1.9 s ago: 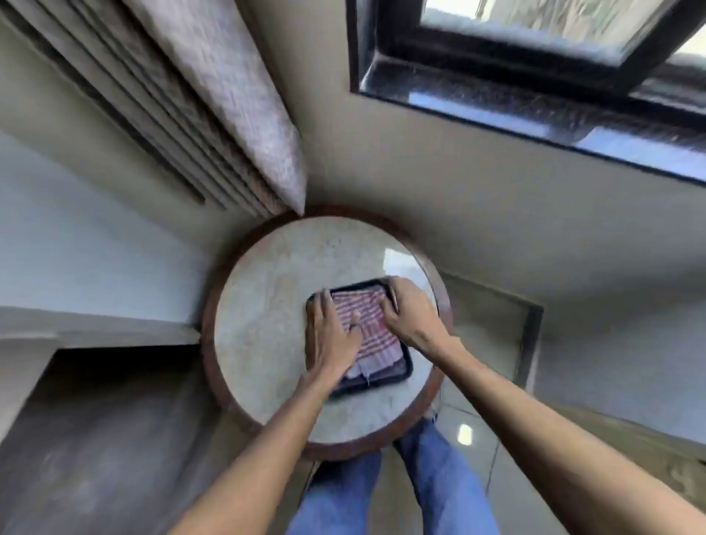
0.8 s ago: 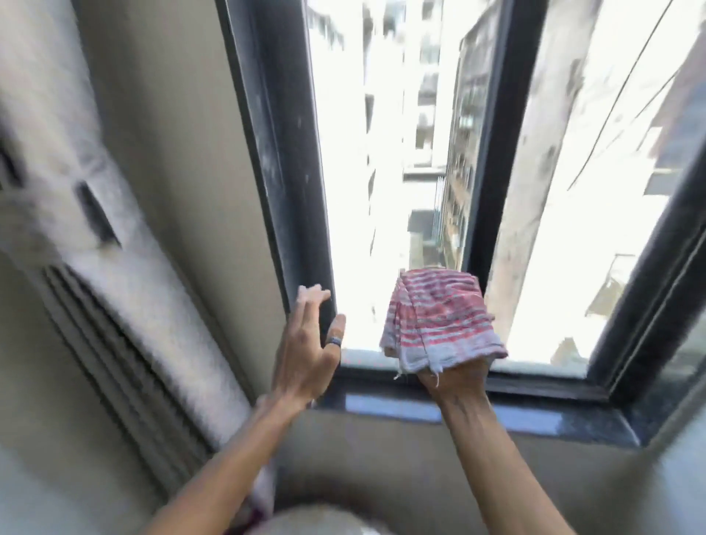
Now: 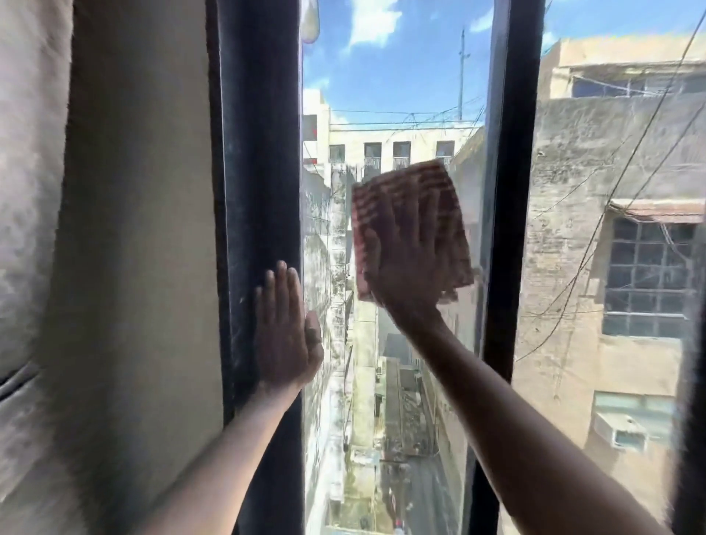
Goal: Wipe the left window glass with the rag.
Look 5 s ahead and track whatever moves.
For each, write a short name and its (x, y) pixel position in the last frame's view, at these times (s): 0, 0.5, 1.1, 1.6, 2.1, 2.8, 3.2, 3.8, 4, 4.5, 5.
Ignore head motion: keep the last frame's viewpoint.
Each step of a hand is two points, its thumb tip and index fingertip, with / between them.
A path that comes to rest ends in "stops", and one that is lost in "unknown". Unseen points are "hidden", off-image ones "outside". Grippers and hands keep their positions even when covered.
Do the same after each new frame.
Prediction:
red and white striped rag: (410, 232) (418, 296) (358, 298) (406, 310) (410, 324) (368, 281) (441, 293) (417, 250) (427, 387) (432, 309) (425, 274)
left hand: (308, 309)/(287, 271) (307, 319)/(290, 279) (305, 322)/(290, 281) (307, 322)/(291, 282) (309, 327)/(294, 283) (303, 323)/(291, 283) (305, 324)/(292, 283) stops
right hand: (375, 228)/(394, 190) (381, 286)/(400, 249) (323, 306)/(326, 269) (367, 309)/(382, 272) (370, 322)/(386, 282) (336, 285)/(340, 252) (405, 288)/(423, 249) (378, 245)/(402, 210) (387, 394)/(394, 352) (394, 304)/(408, 267) (389, 266)/(416, 229)

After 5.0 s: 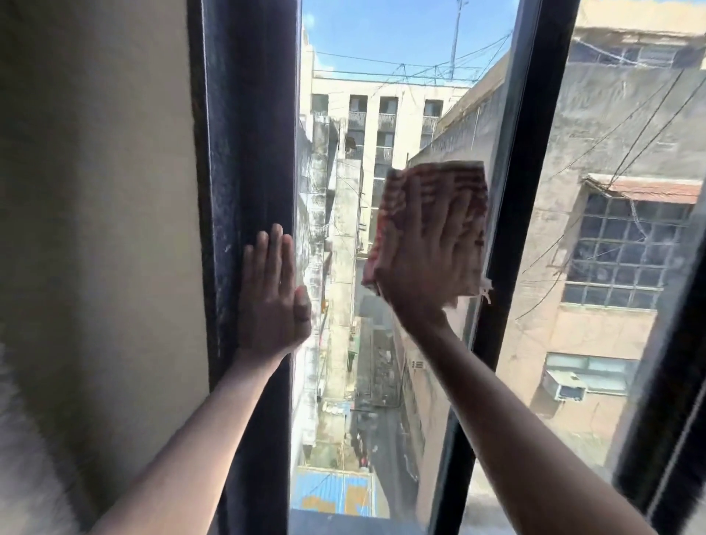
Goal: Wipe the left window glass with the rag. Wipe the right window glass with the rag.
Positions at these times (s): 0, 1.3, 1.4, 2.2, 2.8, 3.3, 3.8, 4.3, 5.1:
red and white striped rag: (429, 229) (449, 337) (476, 364) (574, 287) (655, 276) (581, 326) (564, 339) (647, 266) (641, 256)
left hand: (301, 280)/(284, 235) (307, 274)/(278, 239) (337, 278)/(313, 248) (521, 253)/(514, 206) (517, 254)/(515, 207) (514, 254)/(515, 208) (517, 252)/(518, 206) (516, 252)/(513, 206) (513, 252)/(509, 206)
right hand: (391, 219)/(423, 179) (432, 343)/(414, 331) (455, 368)/(440, 356) (535, 292)/(537, 254) (619, 260)/(663, 235) (548, 327)/(555, 295) (544, 324)/(548, 305) (605, 254)/(630, 220) (603, 242)/(631, 207)

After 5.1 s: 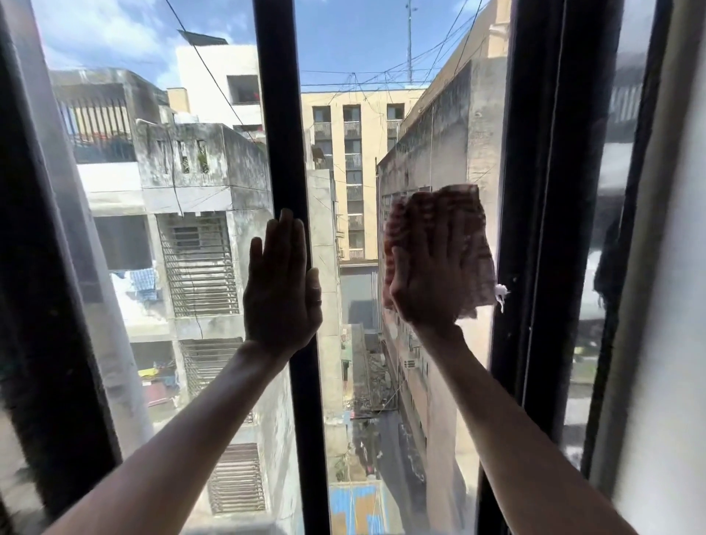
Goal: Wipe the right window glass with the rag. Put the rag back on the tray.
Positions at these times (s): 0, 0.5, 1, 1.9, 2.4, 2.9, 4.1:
red and white striped rag: (440, 252) (436, 299) (443, 296) (469, 263) (452, 291) (431, 299) outside
left hand: (306, 264)/(287, 219) (307, 265)/(290, 220) (307, 265)/(290, 221) (309, 265)/(290, 222) (309, 265)/(289, 221) (304, 268)/(287, 224) outside
right hand: (404, 242)/(424, 203) (399, 303)/(402, 264) (404, 287)/(428, 248) (430, 253)/(443, 211) (411, 297)/(412, 256) (392, 303)/(396, 263) outside

